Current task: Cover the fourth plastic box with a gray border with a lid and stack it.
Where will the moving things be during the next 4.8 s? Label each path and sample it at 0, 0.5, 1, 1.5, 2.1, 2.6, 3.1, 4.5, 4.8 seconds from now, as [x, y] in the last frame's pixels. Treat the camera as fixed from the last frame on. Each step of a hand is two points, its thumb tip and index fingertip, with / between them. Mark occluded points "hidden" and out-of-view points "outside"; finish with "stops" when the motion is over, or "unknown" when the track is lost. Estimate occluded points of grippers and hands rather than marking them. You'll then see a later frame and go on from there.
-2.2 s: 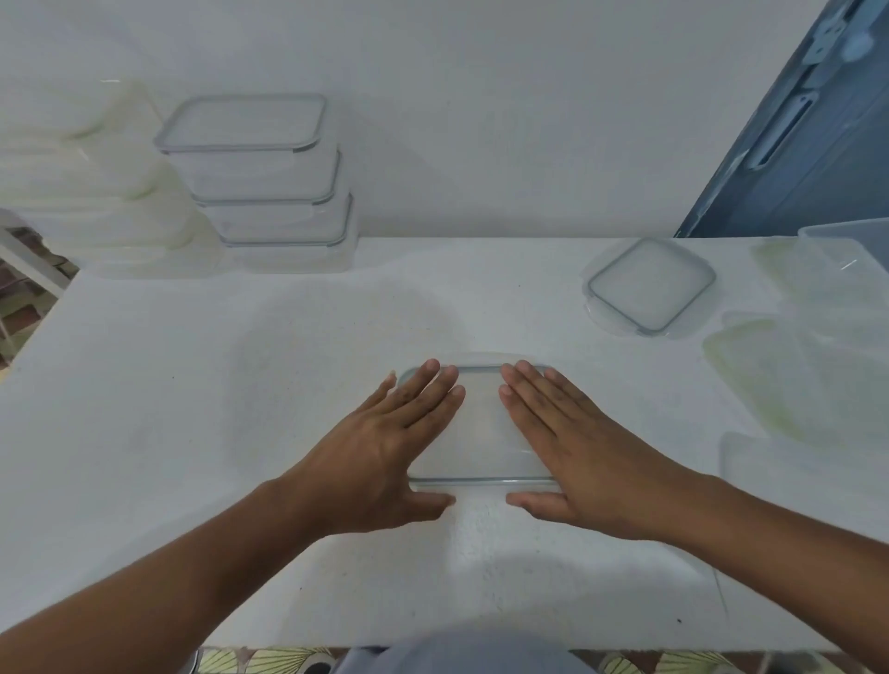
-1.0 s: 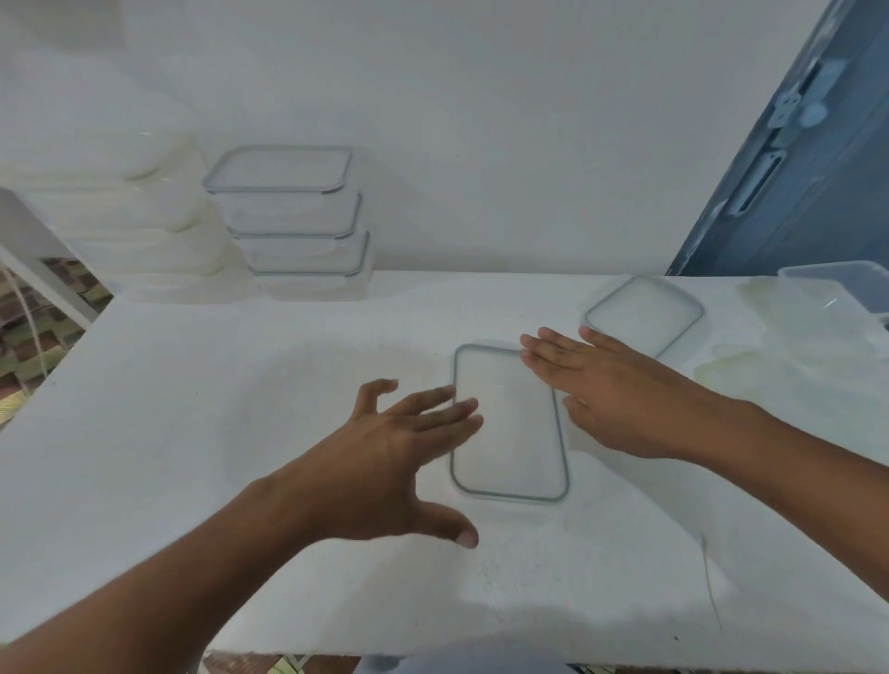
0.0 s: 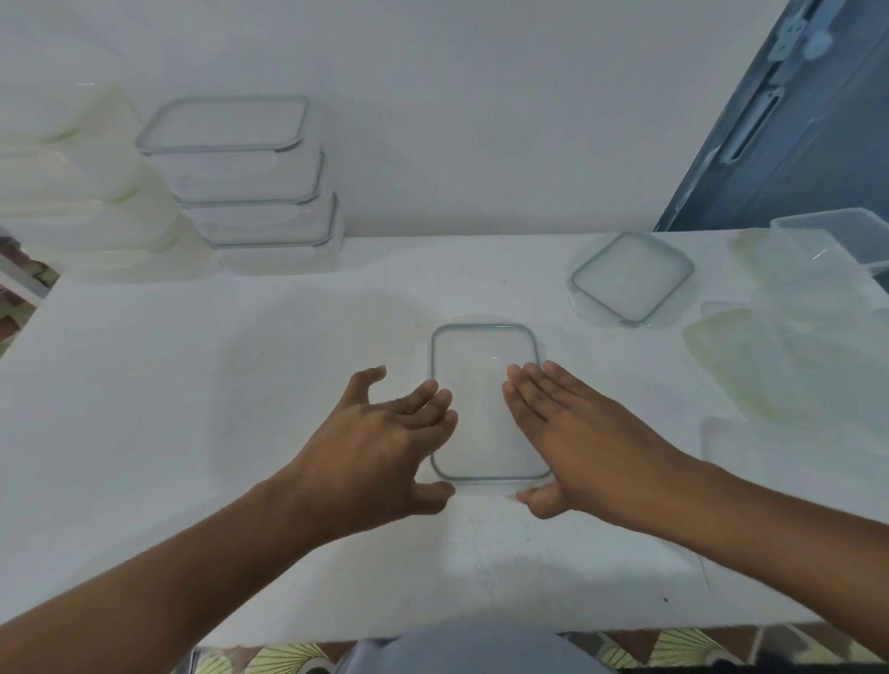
clear plastic box with gray-rimmed lid: [488, 404] [486, 396] [487, 366] [493, 366] [489, 372] stops
left hand: [444, 489]/[445, 419] [470, 526]/[478, 432] [522, 488]/[522, 421] [486, 414]/[481, 358] [453, 441]/[431, 370] [432, 435]/[424, 376] [450, 433]/[440, 374] [469, 451]/[463, 358] [471, 442]/[468, 353]
right hand: [532, 502]/[544, 418] [560, 437]/[507, 365] [591, 336]/[501, 321] [568, 347]/[514, 314] [544, 432]/[520, 340] [542, 416]/[539, 359] [544, 412]/[535, 359] [501, 465]/[500, 340] [495, 451]/[503, 339]

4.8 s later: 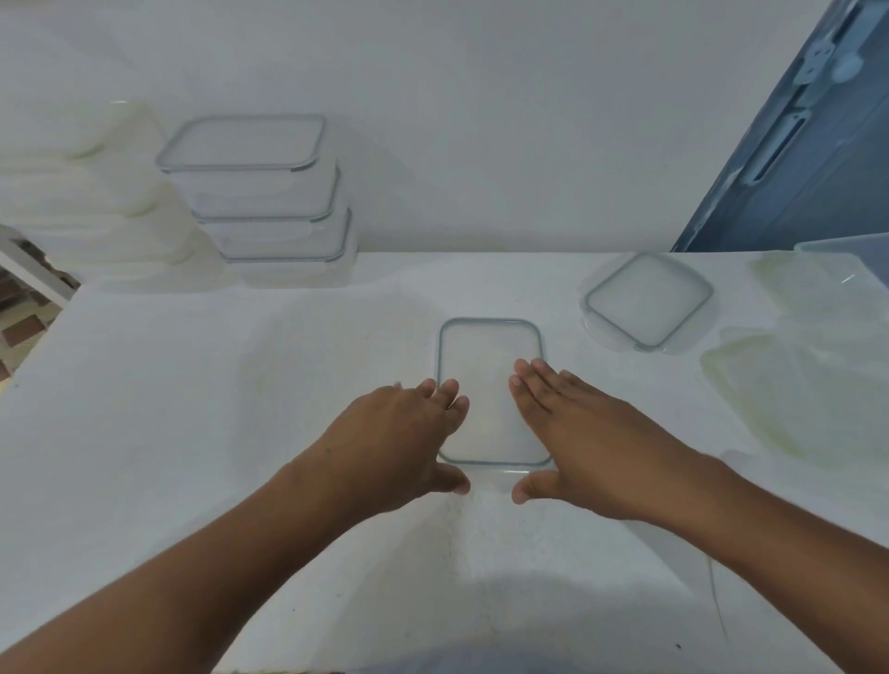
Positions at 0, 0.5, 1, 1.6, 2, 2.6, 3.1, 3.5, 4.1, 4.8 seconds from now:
clear plastic box with gray-rimmed lid: [493, 395] [494, 394] [496, 406] [505, 400] [503, 402] [501, 400] [503, 400] [501, 400] [351, 267] [213, 89]
left hand: [478, 469]/[477, 376] [467, 491]/[456, 412] [516, 545]/[507, 461] [496, 464]/[480, 369] [456, 459]/[450, 382] [456, 462]/[443, 396] [419, 360]/[420, 385] [415, 360]/[408, 408] [215, 214]/[235, 273] [105, 31]/[103, 78]
right hand: [502, 480]/[513, 363] [506, 469]/[518, 374] [583, 444]/[514, 383] [553, 408]/[537, 340] [546, 463]/[542, 368] [552, 468]/[549, 379] [586, 361]/[579, 400] [581, 364]/[590, 417] [438, 196]/[439, 251] [285, 37]/[290, 74]

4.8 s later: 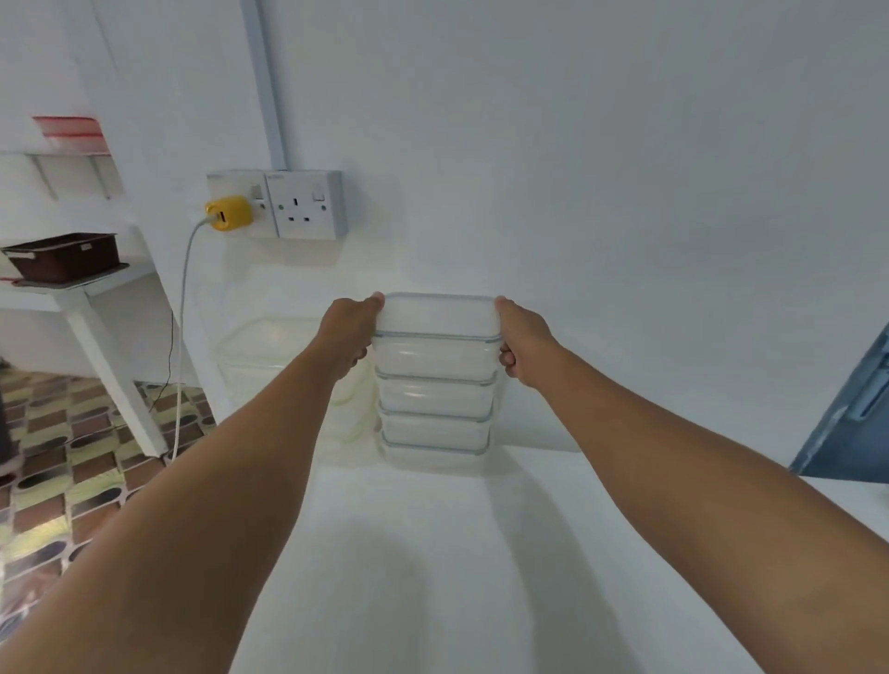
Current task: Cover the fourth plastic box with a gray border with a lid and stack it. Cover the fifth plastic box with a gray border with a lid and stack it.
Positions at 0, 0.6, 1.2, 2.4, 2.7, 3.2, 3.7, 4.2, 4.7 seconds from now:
left hand: [380, 294]/[371, 320] [375, 289]/[362, 328] [538, 449]/[508, 504] outside outside [676, 639]/[647, 615] outside/[599, 646] [606, 661]/outside [603, 650]/outside
right hand: [497, 304]/[497, 326] [509, 304]/[496, 335] [678, 567]/[744, 641] outside outside [827, 617]/outside [804, 654]/[819, 673] [778, 666]/outside [783, 661]/outside

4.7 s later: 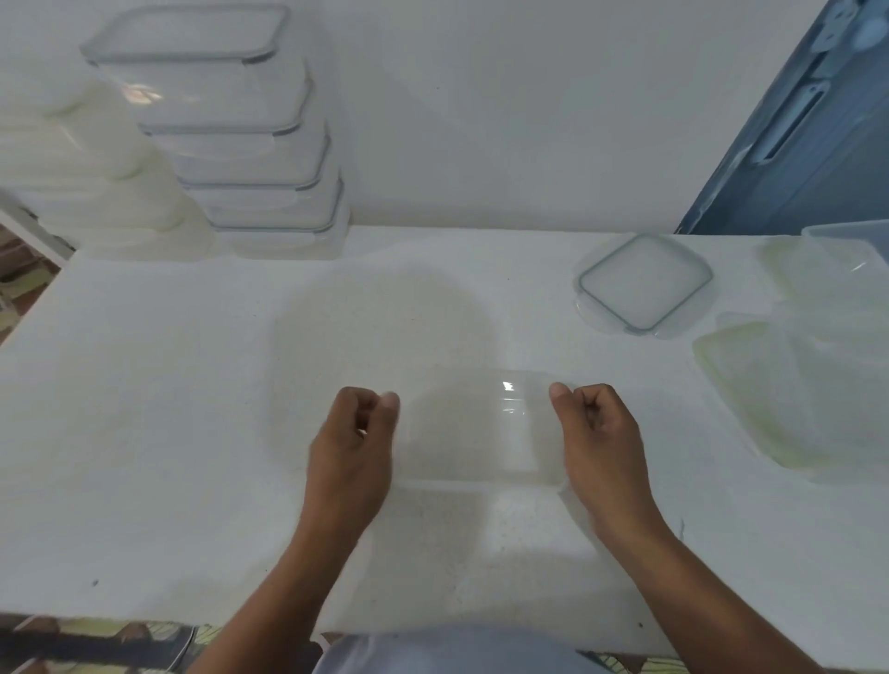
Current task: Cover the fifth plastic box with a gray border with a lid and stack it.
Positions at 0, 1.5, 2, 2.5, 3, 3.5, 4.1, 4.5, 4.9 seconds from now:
gray-rimmed clear lid: [645, 282] [654, 277] [619, 270] [525, 365] [483, 412] [480, 420] stops
left hand: [386, 392]/[385, 417] [633, 282]/[624, 305] [557, 291]/[549, 295] [435, 321]/[426, 345] [401, 350]/[399, 361] [407, 363]/[412, 363] [402, 344]/[395, 329] [478, 499]/[465, 361] [470, 532]/[465, 360]
right hand: [556, 386]/[573, 421] [670, 238]/[676, 246] [666, 211]/[674, 236] [609, 321]/[604, 341] [570, 358]/[566, 384] [554, 372]/[547, 366] [580, 339]/[578, 324] [493, 519]/[501, 360] [499, 541]/[504, 360]

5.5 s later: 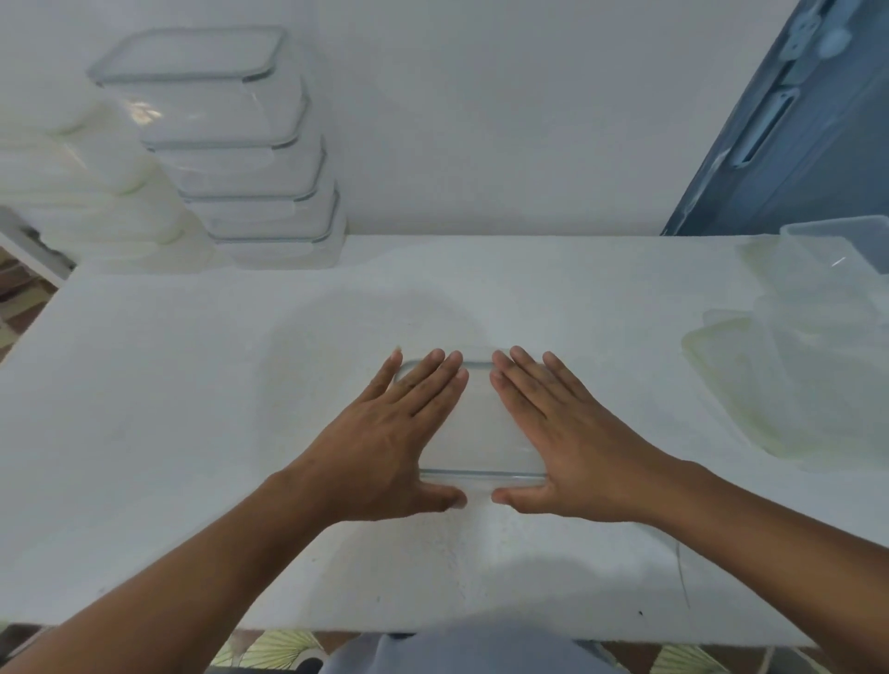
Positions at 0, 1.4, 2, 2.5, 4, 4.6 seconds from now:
clear plastic box: [479, 428] [491, 409] stops
gray-rimmed clear lid: [479, 418] [491, 403] [493, 404] [493, 403] stops
left hand: [472, 493]/[463, 365] [476, 517]/[466, 385] [467, 497]/[437, 410] [475, 498]/[465, 383] [449, 487]/[442, 371] [436, 472]/[414, 392]
right hand: [489, 489]/[495, 365] [510, 527]/[502, 356] [511, 517]/[525, 391] [500, 502]/[494, 369] [539, 485]/[531, 354] [529, 468]/[567, 385]

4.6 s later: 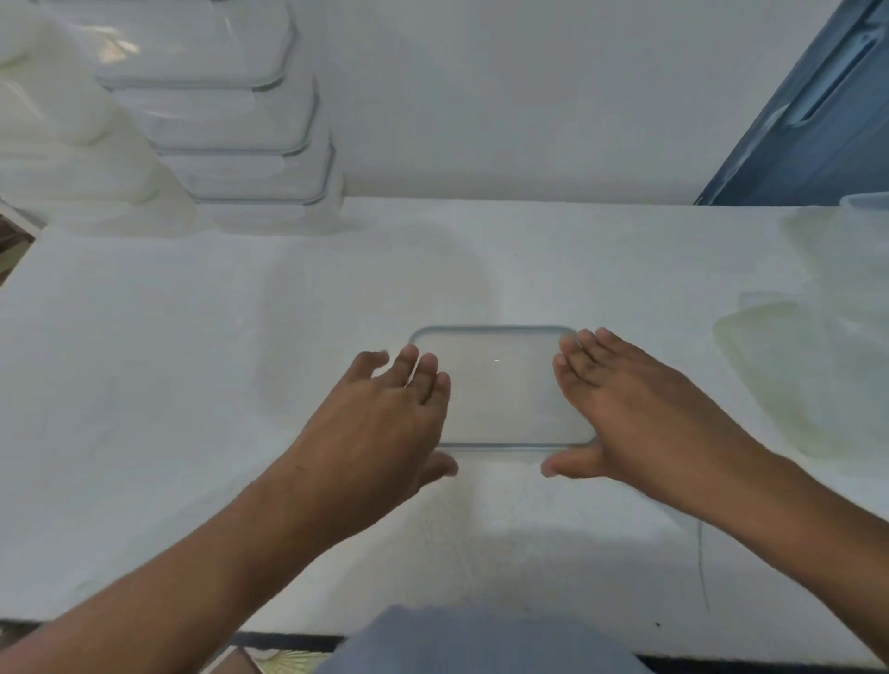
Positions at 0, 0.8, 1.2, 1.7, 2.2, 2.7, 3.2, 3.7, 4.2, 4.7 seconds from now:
clear plastic box: [500, 396] [501, 398] [498, 399] [514, 402] [515, 405] [513, 400] [510, 404] [491, 406] [485, 408] [481, 386]
gray-rimmed clear lid: [500, 386] [501, 387] [498, 393] [515, 397] [515, 398] [513, 394] [510, 399] [491, 398] [485, 398] [480, 372]
left hand: [441, 471]/[419, 381] [452, 470]/[429, 391] [474, 521]/[454, 453] [493, 475]/[491, 387] [498, 495]/[491, 388] [461, 502]/[450, 431] [456, 504]/[455, 425] [375, 392]/[412, 362] [404, 366]/[394, 370] [368, 332]/[353, 398]
right hand: [544, 470]/[588, 377] [550, 455]/[562, 377] [580, 412]/[570, 356] [555, 405]/[547, 337] [534, 501]/[538, 364] [542, 517]/[557, 425] [527, 526]/[548, 412] [467, 545]/[488, 464] [580, 369]/[575, 400] [591, 326]/[580, 411]

